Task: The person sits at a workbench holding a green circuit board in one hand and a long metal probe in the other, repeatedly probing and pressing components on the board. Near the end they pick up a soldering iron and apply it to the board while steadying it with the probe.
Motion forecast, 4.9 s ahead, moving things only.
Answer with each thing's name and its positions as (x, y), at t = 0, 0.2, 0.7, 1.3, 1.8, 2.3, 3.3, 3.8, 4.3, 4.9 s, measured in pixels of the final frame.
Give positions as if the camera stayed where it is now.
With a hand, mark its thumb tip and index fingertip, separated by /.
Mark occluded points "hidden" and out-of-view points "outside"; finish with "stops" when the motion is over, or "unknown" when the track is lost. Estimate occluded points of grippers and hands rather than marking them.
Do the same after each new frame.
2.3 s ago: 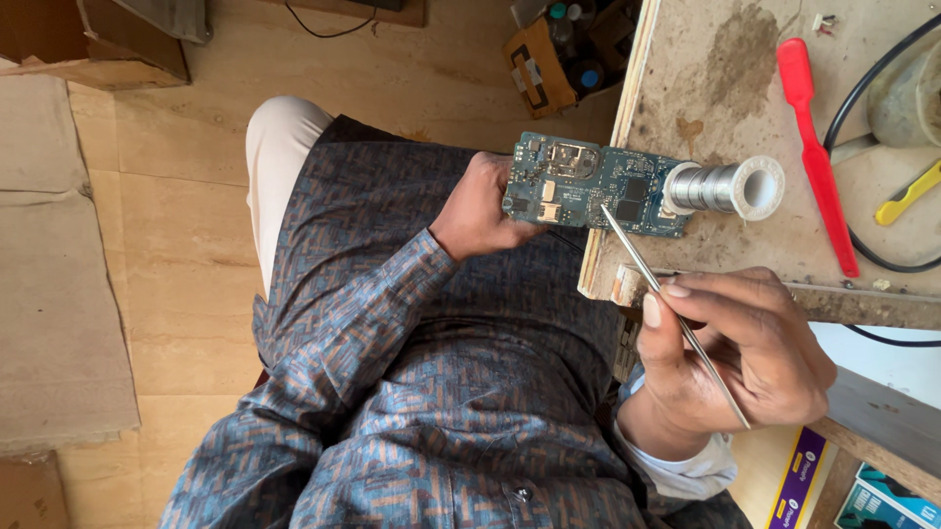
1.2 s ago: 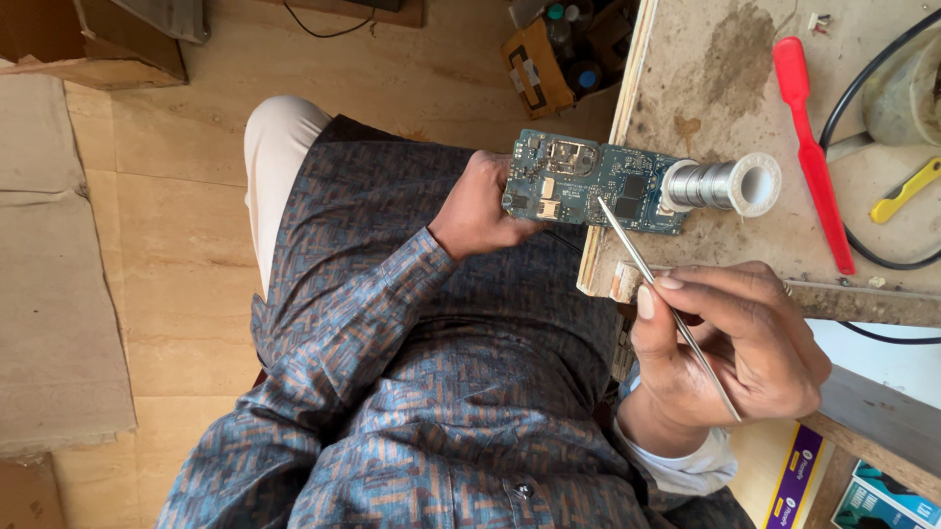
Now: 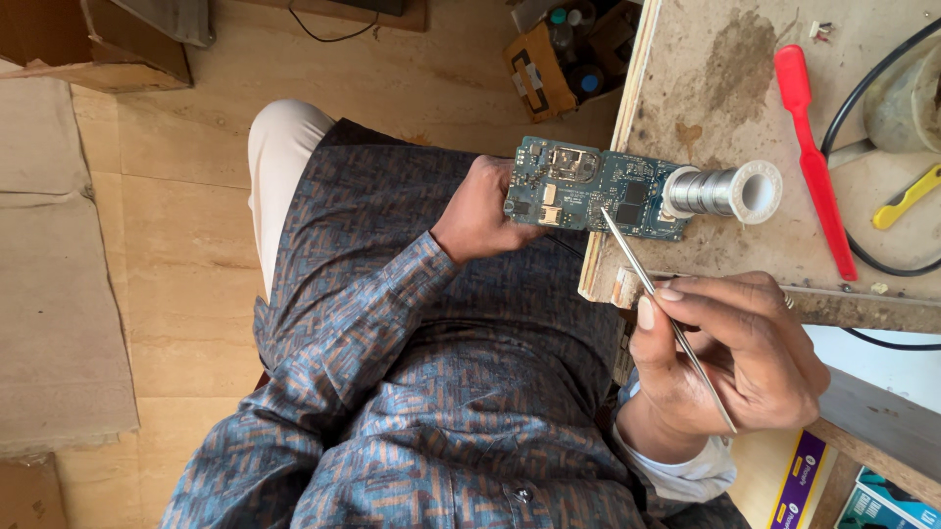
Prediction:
long metal tweezers: (669, 320) (669, 320) (670, 325) (695, 353) (698, 342) (742, 353) (748, 357) (710, 354) (783, 403) (741, 403)
grey and yellow hot-air soldering tool: hidden hidden hidden (511, 218) (515, 223) (529, 223) (460, 250) (411, 271) (382, 279) (388, 269)
left hand: (549, 222)/(550, 196) (549, 222)/(549, 196) (549, 223)/(550, 196) (546, 224)/(547, 199) (546, 227)/(548, 200) (558, 233)/(564, 199) (507, 248)/(495, 246) (479, 266)/(462, 270) (454, 271)/(436, 275) (456, 262)/(444, 265)
right hand: (639, 289)/(674, 278) (638, 290)/(675, 277) (650, 298)/(685, 289) (672, 345)/(700, 317) (664, 308)/(688, 298) (716, 311)/(735, 311) (717, 352)/(737, 323) (680, 333)/(686, 316) (728, 387)/(727, 373) (586, 510)/(569, 523)

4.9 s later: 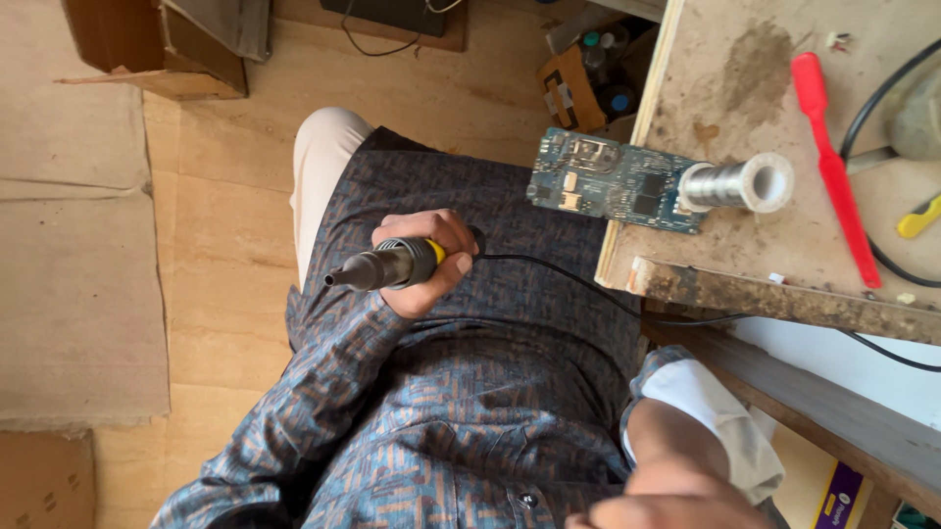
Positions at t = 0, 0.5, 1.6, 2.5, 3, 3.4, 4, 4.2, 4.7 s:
long metal tweezers: (722, 386) (682, 381) (652, 289) (645, 262) (657, 243) (663, 234) stops
grey and yellow hot-air soldering tool: (404, 262) (459, 208) (547, 166) (557, 155) (564, 144) (569, 140) (573, 141) stops
left hand: (468, 259)/(457, 261) (501, 217)/(484, 219) (558, 193)/(561, 165) (567, 184)/(569, 155) (575, 174)/(575, 144) (581, 169)/(583, 138) (584, 168)/(588, 138) (582, 172)/(588, 142) (586, 173)/(591, 146)
right hand: (573, 486)/(555, 493) (664, 380)/(675, 331) (627, 267)/(658, 254) (628, 239)/(638, 226) (638, 213)/(643, 203) (647, 205)/(646, 191) (653, 212)/(645, 194) (649, 217)/(642, 200) (652, 217)/(645, 203)

